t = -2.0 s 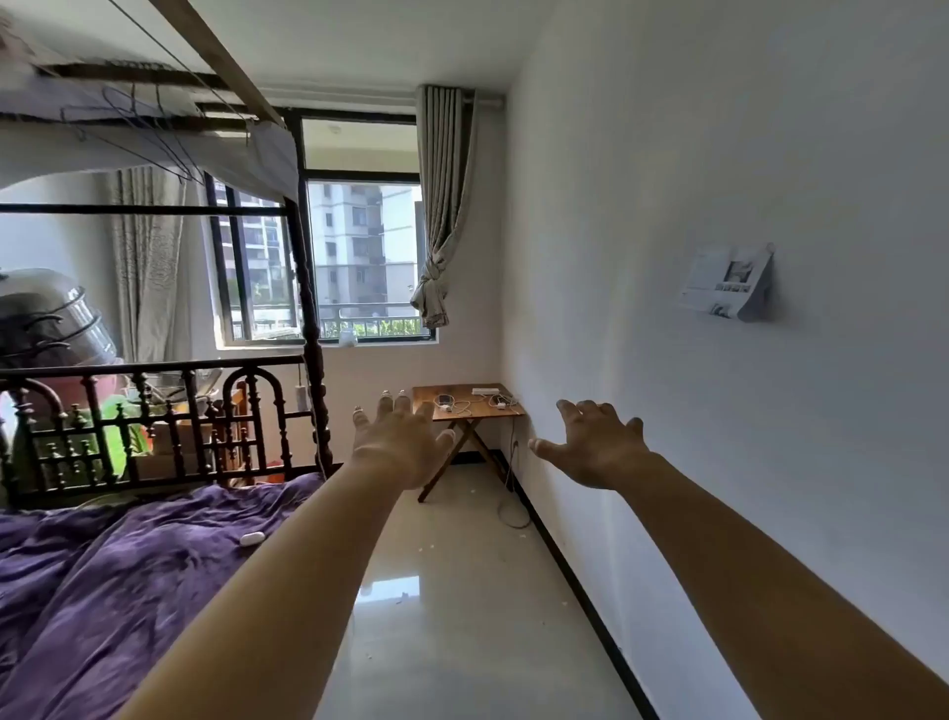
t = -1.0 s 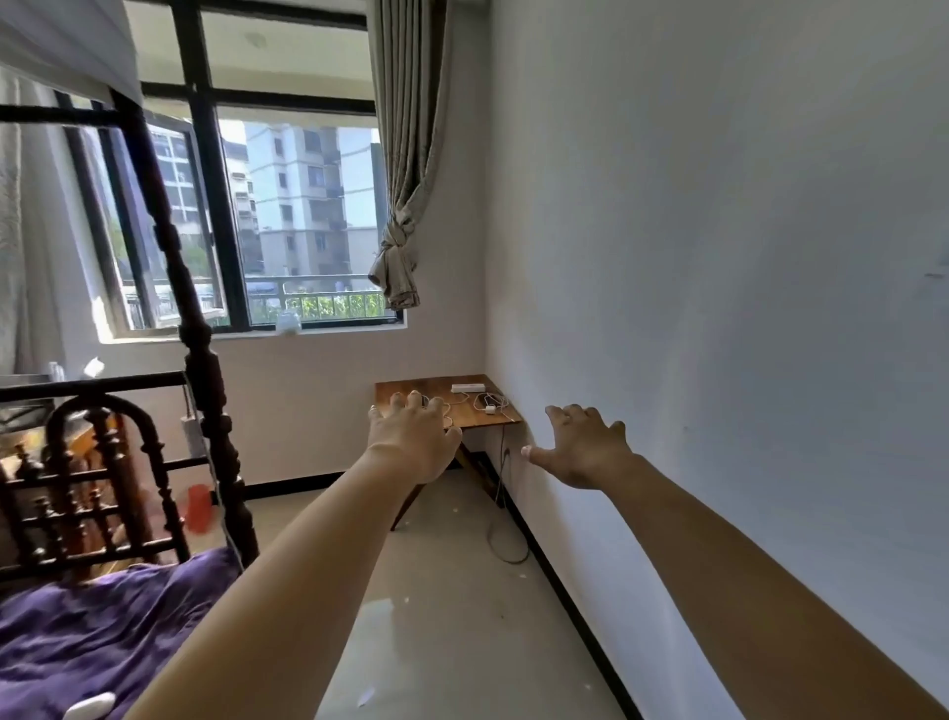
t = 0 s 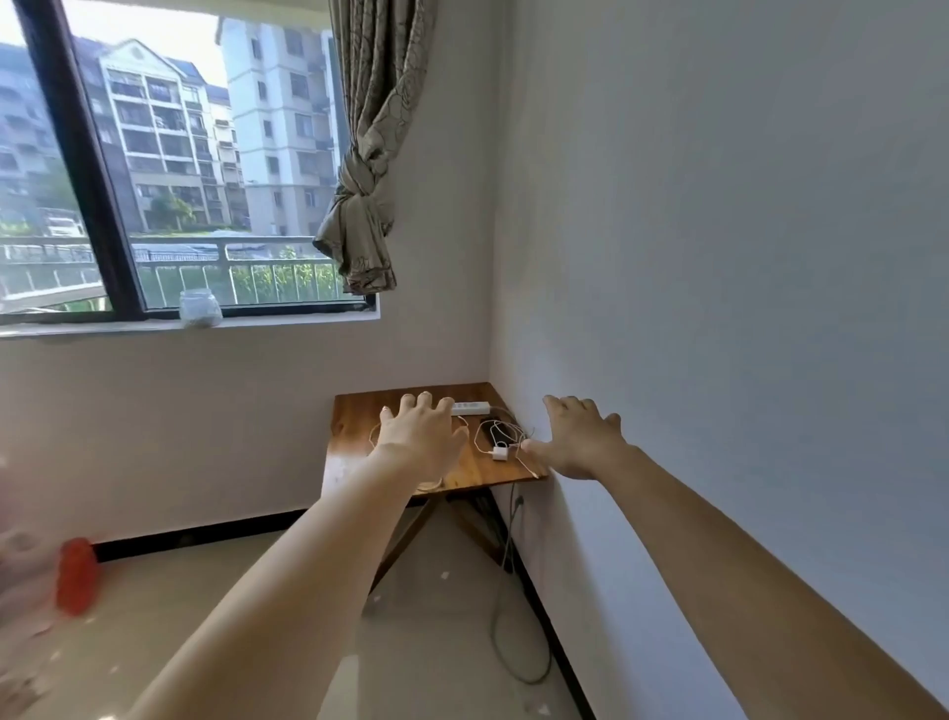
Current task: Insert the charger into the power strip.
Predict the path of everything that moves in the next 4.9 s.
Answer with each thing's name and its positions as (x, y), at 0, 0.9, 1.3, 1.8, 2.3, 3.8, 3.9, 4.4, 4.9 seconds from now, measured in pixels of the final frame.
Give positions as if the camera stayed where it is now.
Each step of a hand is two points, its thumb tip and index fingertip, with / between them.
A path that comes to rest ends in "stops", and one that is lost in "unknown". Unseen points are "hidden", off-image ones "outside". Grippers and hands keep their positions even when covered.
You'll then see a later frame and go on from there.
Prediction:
small white charger plug: (500, 453) (500, 453) (500, 453) (493, 453) (483, 430) (477, 396) stops
thin white charging cable: (501, 434) (501, 434) (501, 434) (501, 434) (502, 409) (484, 380) stops
left hand: (464, 424)/(449, 395) (477, 369)/(472, 363) (471, 401)/(468, 399) (460, 449)/(461, 441) (454, 429)/(457, 433) (454, 417)/(457, 404) stops
right hand: (523, 439)/(547, 396) (509, 378)/(518, 367) (496, 407)/(502, 405) (495, 452)/(493, 445) (476, 427)/(482, 429) (473, 392)/(481, 393) (473, 392)/(482, 394) (467, 396)/(476, 394) (465, 398)/(474, 398)

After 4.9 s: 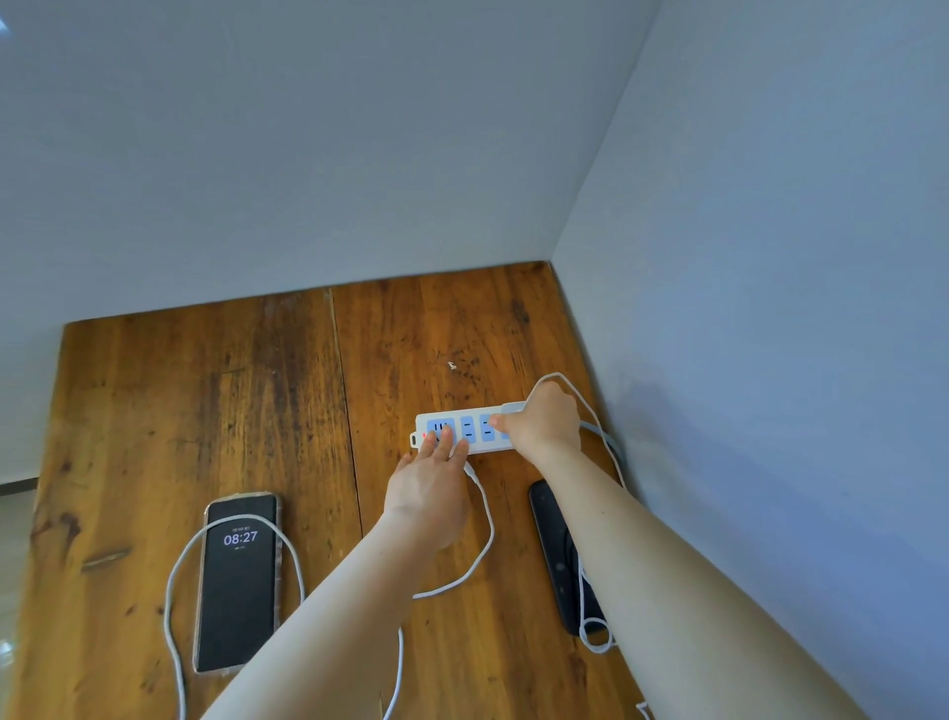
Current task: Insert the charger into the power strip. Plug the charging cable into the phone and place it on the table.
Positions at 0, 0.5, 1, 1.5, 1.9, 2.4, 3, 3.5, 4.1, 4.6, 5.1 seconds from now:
thin white charging cable: (590, 616) (590, 616) (641, 605) (630, 586) (660, 628) (655, 616) (655, 598) (696, 649) outside outside outside
black phone: (560, 557) (560, 557) (560, 557) (560, 557) (560, 557) (560, 557) (575, 544) (540, 610) outside outside outside
left hand: (454, 488)/(464, 424) (467, 487)/(472, 424) (527, 651)/(528, 581) (534, 675)/(525, 598) outside outside (590, 551)/(517, 532) (542, 613)/(517, 598) outside outside outside
right hand: (488, 414)/(518, 408) (520, 443)/(550, 425) (659, 659)/(660, 643) outside outside outside (684, 690)/(660, 699) outside outside outside outside

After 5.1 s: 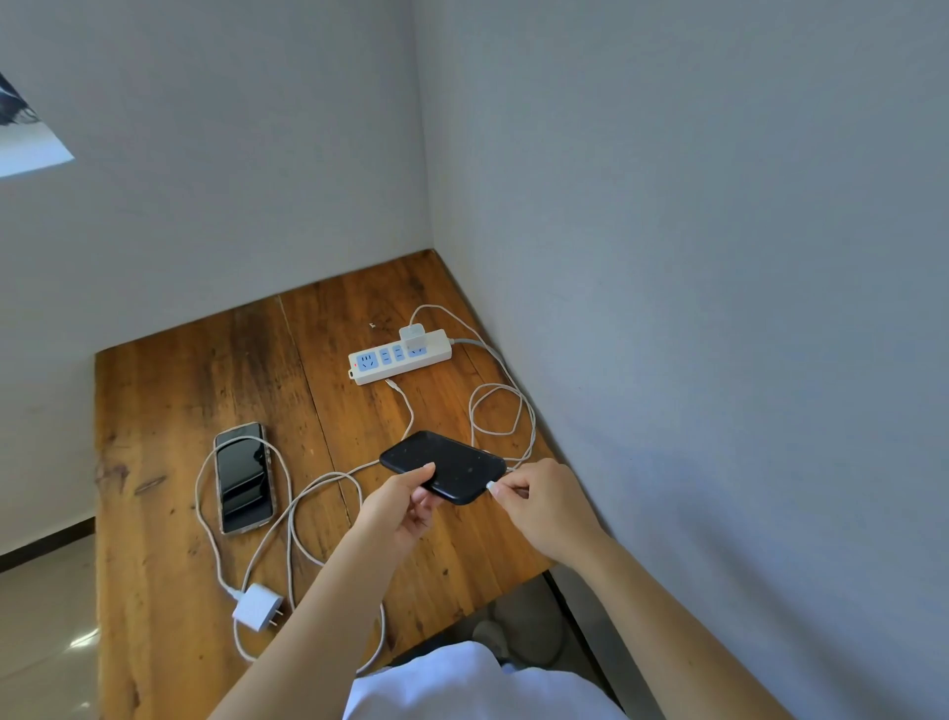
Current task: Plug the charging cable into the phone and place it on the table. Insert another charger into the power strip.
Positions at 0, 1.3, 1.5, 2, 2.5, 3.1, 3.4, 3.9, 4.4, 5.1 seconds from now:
thin white charging cable: (501, 413) (505, 412) (505, 411) (506, 411) (506, 410) (513, 400) (523, 403) (523, 408) (465, 329) (465, 329)
black phone: (443, 466) (452, 441) (453, 440) (455, 443) (458, 441) (478, 423) (497, 427) (503, 438) (492, 442) (492, 442)
left hand: (440, 473)/(432, 481) (430, 441)/(441, 445) (431, 441)/(442, 445) (434, 442)/(442, 447) (438, 442)/(443, 443) (462, 427)/(459, 424) (485, 430)/(484, 430) (490, 444)/(490, 453) (359, 534)/(357, 522) (213, 690)/(190, 641)
right hand: (487, 480)/(490, 505) (491, 504)/(490, 524) (491, 504)/(490, 520) (493, 505)/(490, 519) (494, 502)/(492, 518) (506, 479)/(518, 504) (524, 482)/(528, 501) (528, 498)/(527, 511) (440, 525)/(435, 525) (238, 622)/(254, 577)

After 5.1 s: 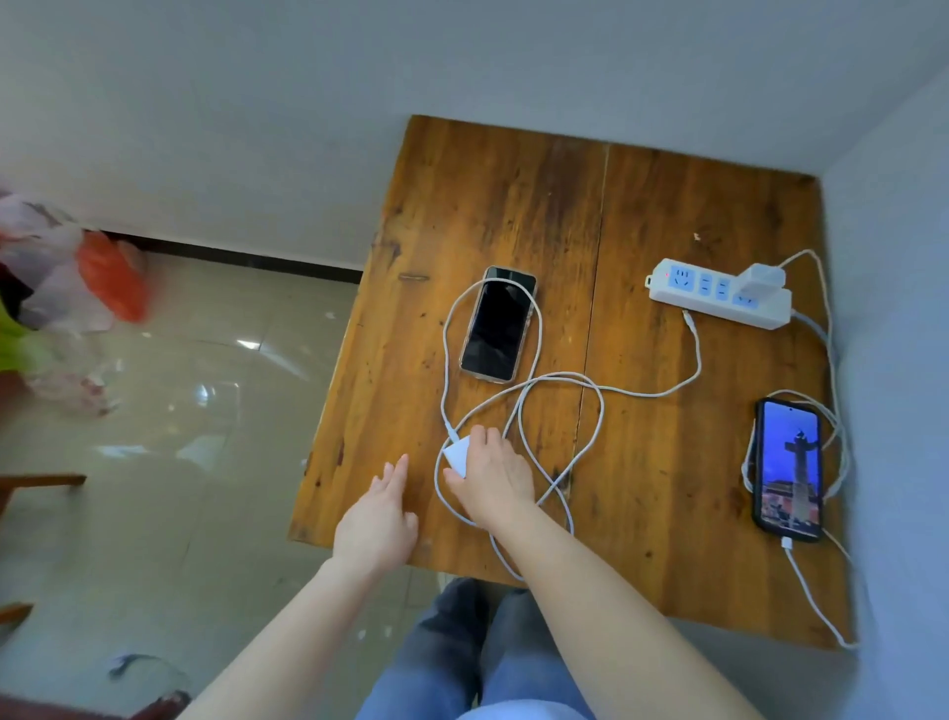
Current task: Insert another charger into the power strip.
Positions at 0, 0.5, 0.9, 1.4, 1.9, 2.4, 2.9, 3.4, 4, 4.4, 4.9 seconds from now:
large white charger plug: (460, 456) (520, 374) (721, 280) (709, 248) (692, 259) (689, 259) (686, 261) (681, 267) (693, 266) stops
long white charging cable: (541, 389) (533, 459) (615, 382) (598, 385) (594, 391) (590, 394) (590, 394) (590, 394) (590, 394) (573, 398) (578, 397)
left hand: (404, 502)/(399, 445) (449, 431)/(431, 386) (655, 280)/(661, 217) (640, 275)/(660, 260) (651, 298)/(666, 261) (648, 309)/(661, 265) (652, 304)/(662, 264) (657, 307)/(664, 263) (549, 324)/(525, 294) (529, 337)/(466, 300) (520, 317)/(495, 306)
right hand: (447, 460)/(471, 428) (499, 384)/(519, 355) (719, 303)/(704, 258) (707, 233)/(720, 248) (685, 239)/(706, 250) (678, 243)/(700, 254) (682, 239)/(697, 257) (678, 246)/(688, 260) (679, 324)/(701, 317) (674, 341)/(680, 339) (656, 353)/(659, 354)

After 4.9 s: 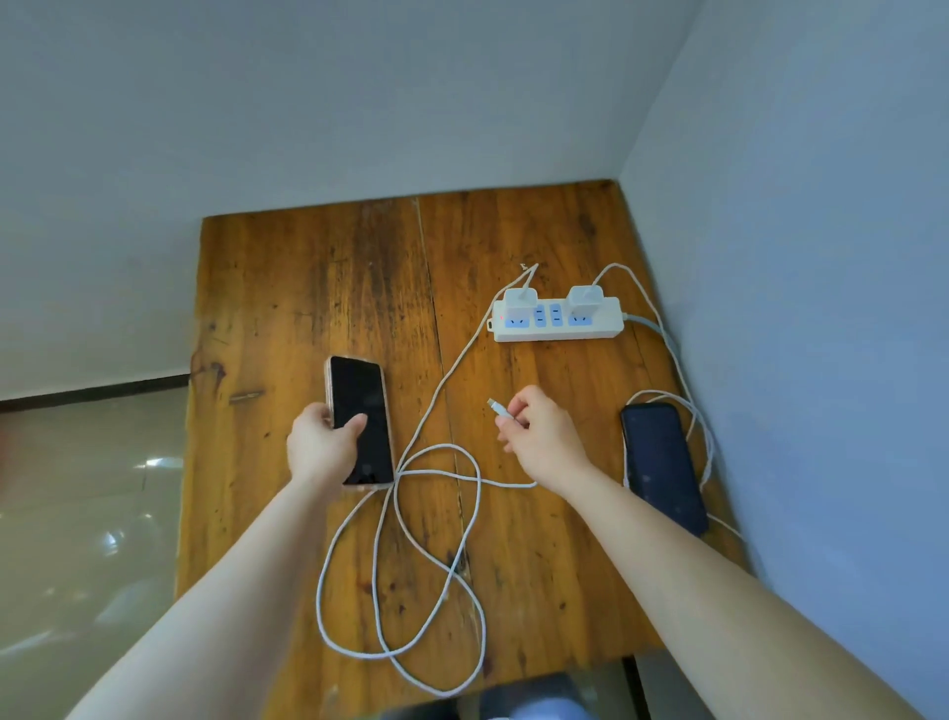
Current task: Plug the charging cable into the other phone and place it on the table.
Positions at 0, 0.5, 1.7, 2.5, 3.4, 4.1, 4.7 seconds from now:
long white charging cable: (437, 482) (347, 699) outside outside outside outside outside
phone in clear case: (359, 422) (342, 479) (376, 466) (395, 427) (432, 429) (436, 427) (438, 434)
left hand: (361, 412)/(335, 406) (324, 498)/(320, 488) (368, 487)/(349, 470) (382, 449)/(374, 438) (388, 450)/(414, 436) (388, 451)/(417, 436) (391, 452)/(424, 431)
right hand: (500, 411)/(504, 412) (429, 538)/(442, 535) (421, 590)/(439, 629) (459, 556)/(460, 595) (488, 579)/(483, 597) (493, 573)/(489, 592) (491, 582)/(485, 595)

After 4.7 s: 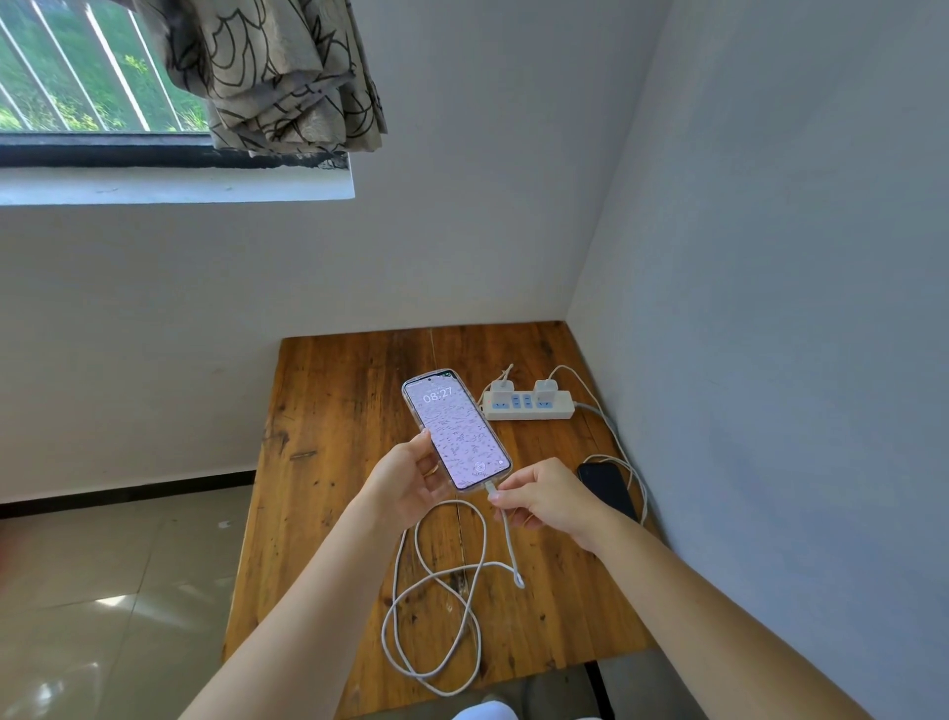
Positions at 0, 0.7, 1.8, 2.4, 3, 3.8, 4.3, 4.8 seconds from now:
long white charging cable: (442, 579) (443, 578) (444, 575) (444, 575) (443, 569) (464, 572) (461, 588) (462, 564)
phone in clear case: (457, 430) (458, 434) (460, 436) (461, 437) (449, 445) (441, 463) (442, 479) (443, 482)
left hand: (433, 434)/(449, 430) (434, 438)/(449, 434) (438, 441)/(454, 439) (437, 443)/(451, 440) (431, 450)/(444, 450) (434, 470)/(438, 473) (432, 494)/(430, 494) (407, 525)/(400, 515)
right hand: (489, 493)/(485, 503) (489, 498)/(487, 509) (492, 505)/(492, 510) (497, 522)/(494, 509) (499, 535)/(493, 532) (499, 525)/(492, 523) (501, 535)/(494, 536) (500, 496)/(499, 498)

